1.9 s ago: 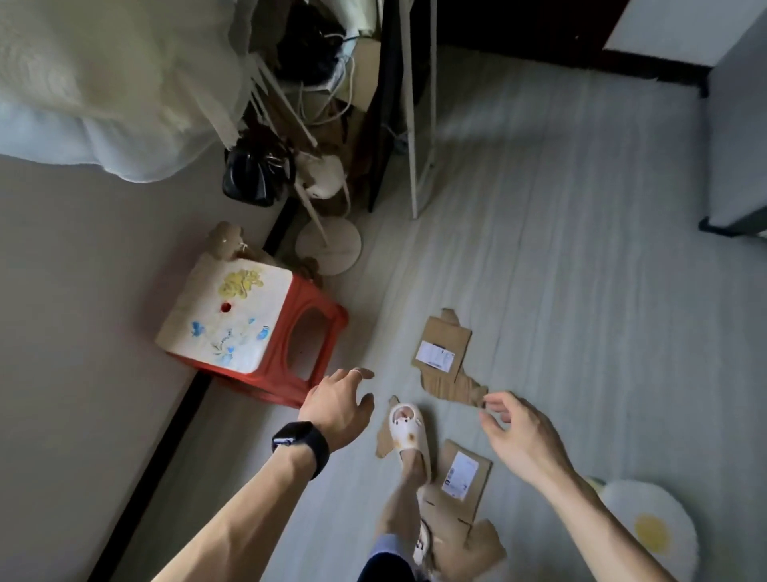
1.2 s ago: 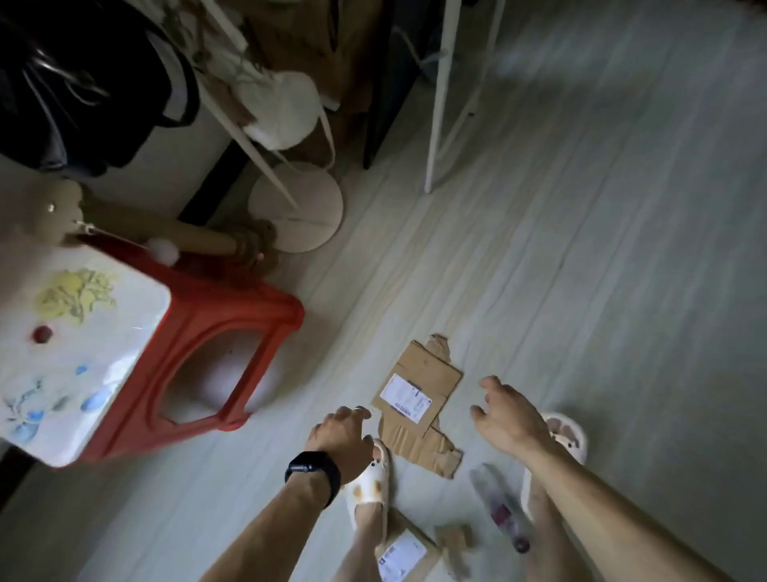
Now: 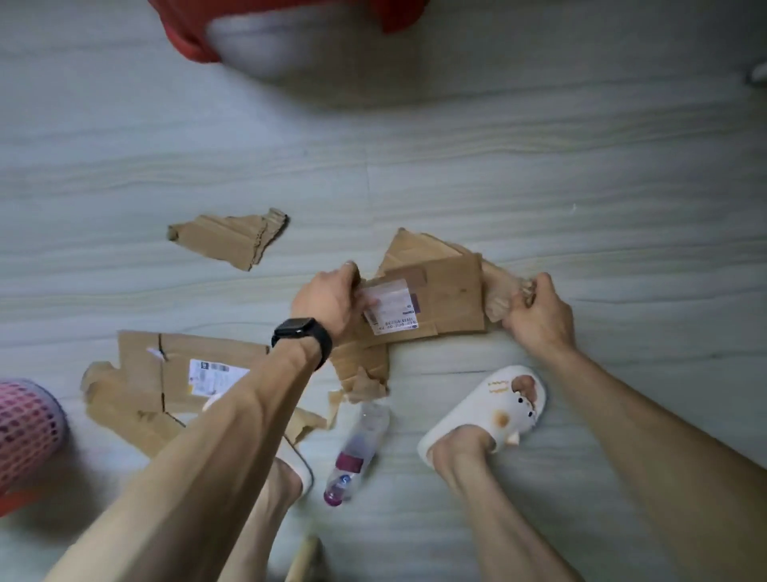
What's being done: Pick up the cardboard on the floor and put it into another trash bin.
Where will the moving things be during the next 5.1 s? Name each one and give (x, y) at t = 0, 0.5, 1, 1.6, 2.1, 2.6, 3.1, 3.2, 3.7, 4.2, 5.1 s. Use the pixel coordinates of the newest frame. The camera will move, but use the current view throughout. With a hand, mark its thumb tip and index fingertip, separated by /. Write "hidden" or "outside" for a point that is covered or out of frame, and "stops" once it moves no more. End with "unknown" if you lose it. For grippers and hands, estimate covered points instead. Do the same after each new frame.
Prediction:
flat cardboard piece with white shipping label: (416, 300) outside hidden hidden hidden outside outside stops
jagged torn cardboard piece with printed text: (461, 266) hidden hidden hidden hidden outside outside stops
strip of brown packing tape: (312, 419) (312, 419) (312, 419) (312, 419) (312, 419) (312, 419) (312, 419) (312, 419) (312, 419) (312, 419) (31, 289)

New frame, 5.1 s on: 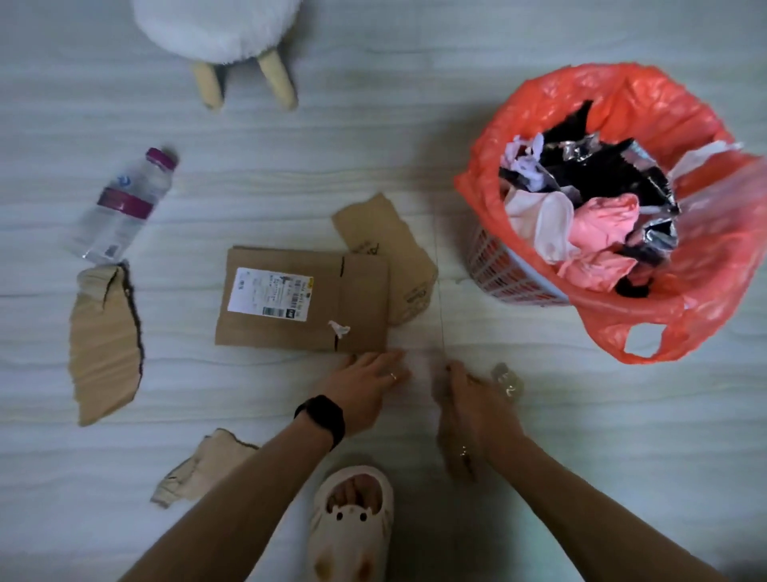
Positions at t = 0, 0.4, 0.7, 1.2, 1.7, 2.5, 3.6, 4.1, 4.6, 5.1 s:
large folded cardboard with barcode label: (303, 300) (296, 303) (299, 302) (300, 306) (293, 321) (302, 332) (550, 443) hidden hidden outside
oblong cardboard piece with black letters: (389, 254) (389, 254) (389, 254) (389, 254) (413, 270) (435, 339) outside hidden hidden hidden
strip of brown packing tape: (461, 420) (460, 300) (554, 164) (570, 158) stops
tiny white paper scrap: (339, 328) (339, 328) (339, 328) (329, 341) (319, 355) hidden (243, 262) stops
left hand: (377, 387)/(409, 364) (327, 351)/(325, 337) (326, 357)/(313, 312) (317, 383)/(322, 355) (317, 350)/(315, 351) (429, 257)/(421, 230) (582, 524)/(539, 475) unknown
right hand: (445, 400)/(445, 377) (487, 238)/(487, 230) (597, 154)/(610, 140) (396, 329)/(405, 298) (400, 314)/(451, 287) (450, 368)/(466, 328) outside unknown

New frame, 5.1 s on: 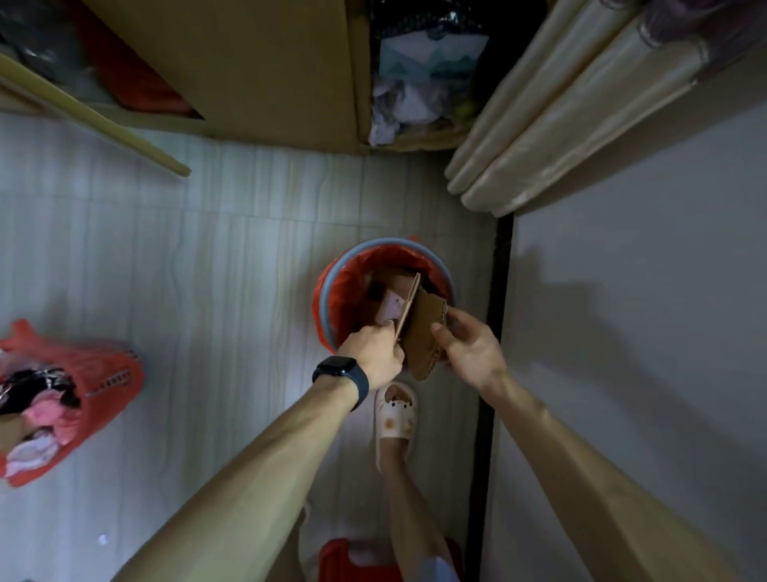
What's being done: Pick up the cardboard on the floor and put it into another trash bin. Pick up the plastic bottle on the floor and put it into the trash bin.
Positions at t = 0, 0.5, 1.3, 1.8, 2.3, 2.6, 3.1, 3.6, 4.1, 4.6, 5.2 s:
large folded cardboard with barcode label: (401, 306) (380, 302) stops
oblong cardboard piece with black letters: (424, 332) (409, 330) hidden hidden hidden hidden hidden hidden hidden hidden hidden
long ribbed cardboard piece with folded tip: outside outside outside outside outside outside outside (106, 577) (361, 431) (407, 314) (395, 306)
small crumpled cardboard scrap: (215, 551) (215, 551) (215, 551) (215, 551) (215, 551) (214, 547) outside outside (198, 491) (346, 344) hidden
left hand: (398, 342)/(391, 338) (353, 366)/(354, 343) outside outside (204, 567)/(200, 575) (214, 553)/(211, 559) outside outside (202, 519)/(193, 520) (346, 378)/(349, 349) (178, 530)/(194, 506)
right hand: (430, 323)/(435, 308) (412, 356)/(403, 336) outside outside outside outside outside outside (329, 496)/(352, 443) (397, 343)/(432, 305) (202, 504)/(206, 484)

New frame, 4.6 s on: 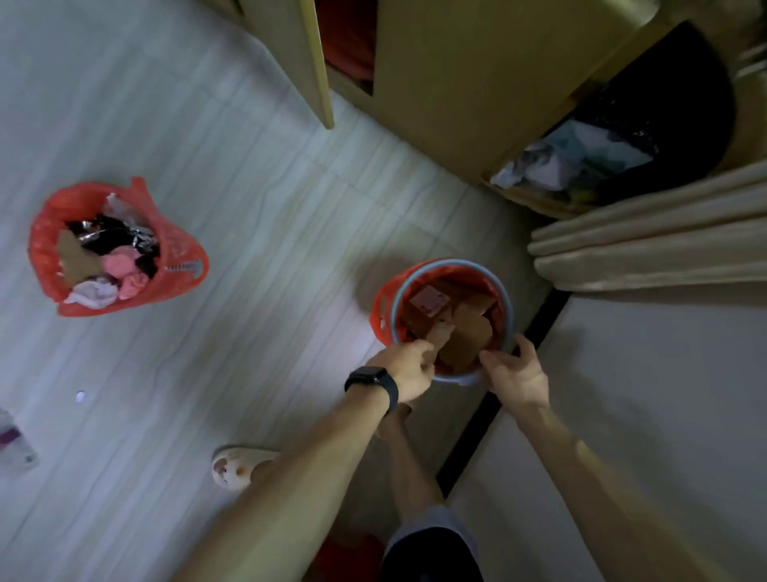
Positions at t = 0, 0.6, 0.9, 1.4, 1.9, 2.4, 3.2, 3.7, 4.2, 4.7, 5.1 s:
clear plastic bottle with purple cap and label: (12, 442) (12, 442) (12, 442) (12, 442) (12, 442) (13, 429) outside outside (21, 390) (313, 399) (431, 396)
left hand: (430, 362)/(433, 340) (233, 417)/(245, 404) (21, 532)/(37, 511) outside outside (23, 443)/(3, 446) outside outside outside/(6, 344) (267, 360)/(311, 324) (343, 304)/(375, 277)
right hand: (480, 353)/(511, 337) (274, 405)/(275, 391) (38, 497)/(54, 476) outside outside/(1, 402) (76, 401)/(81, 397) outside/(9, 285) outside (11, 413)/(39, 426) (327, 455)/(330, 466) (443, 424)/(447, 446)

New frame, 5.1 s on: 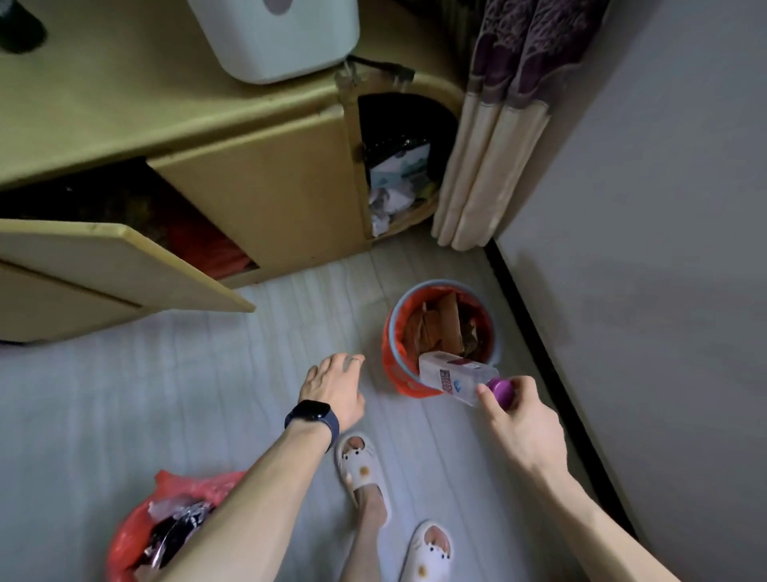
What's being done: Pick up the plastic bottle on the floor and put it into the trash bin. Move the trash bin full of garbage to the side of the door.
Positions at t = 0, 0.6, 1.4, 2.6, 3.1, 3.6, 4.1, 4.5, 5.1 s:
clear plastic bottle with purple cap and label: (463, 378) (431, 342) (439, 333) hidden hidden hidden hidden hidden hidden
full mesh trash bin with red bag: (168, 532) (168, 532) (168, 532) (168, 532) (168, 532) (185, 543) outside outside hidden
left hand: (358, 387)/(360, 352) (397, 346)/(392, 312) (403, 325)/(403, 307) outside outside (197, 579)/outside outside outside unknown
right hand: (483, 384)/(504, 394) (433, 346)/(445, 340) (455, 364)/(456, 344) (190, 533)/(194, 510) (142, 517)/(161, 476) (161, 517)/(165, 500) outside outside unknown

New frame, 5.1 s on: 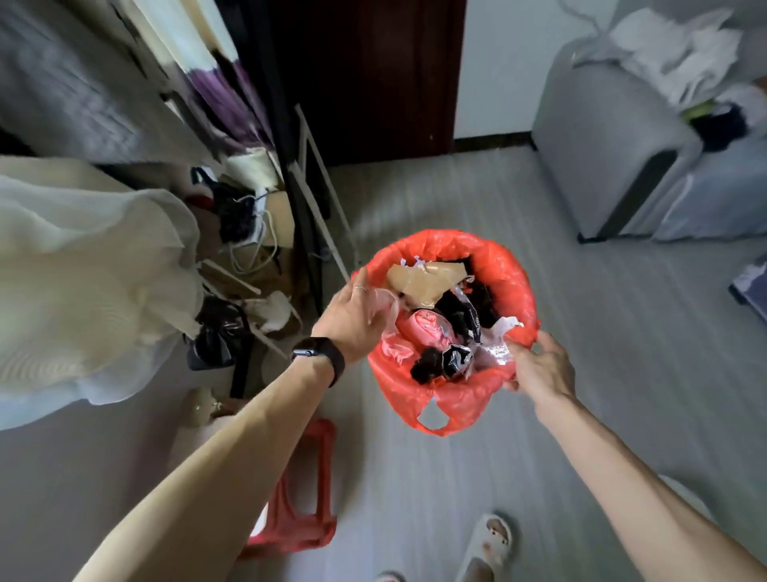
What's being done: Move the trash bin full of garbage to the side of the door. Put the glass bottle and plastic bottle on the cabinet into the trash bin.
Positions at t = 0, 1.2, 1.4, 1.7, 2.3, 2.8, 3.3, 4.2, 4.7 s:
full mesh trash bin with red bag: (446, 326) (535, 115) (531, 91) (520, 64) (513, 38) (519, 34) (521, 87) (519, 117) (519, 117)
left hand: (384, 313)/(358, 271) (446, 126)/(430, 104) (449, 110)/(436, 93) (450, 78)/(439, 66) (455, 38)/(446, 30) (476, 32)/(474, 27) (496, 56)/(494, 48) (488, 80)/(488, 75) (477, 15)/(475, 21)
right hand: (506, 340)/(511, 344) (588, 103)/(588, 108) (580, 78)/(580, 86) (557, 56)/(557, 64) (539, 36)/(540, 39) (539, 35)/(538, 40) (533, 90)/(535, 98) (514, 120)/(514, 126) outside

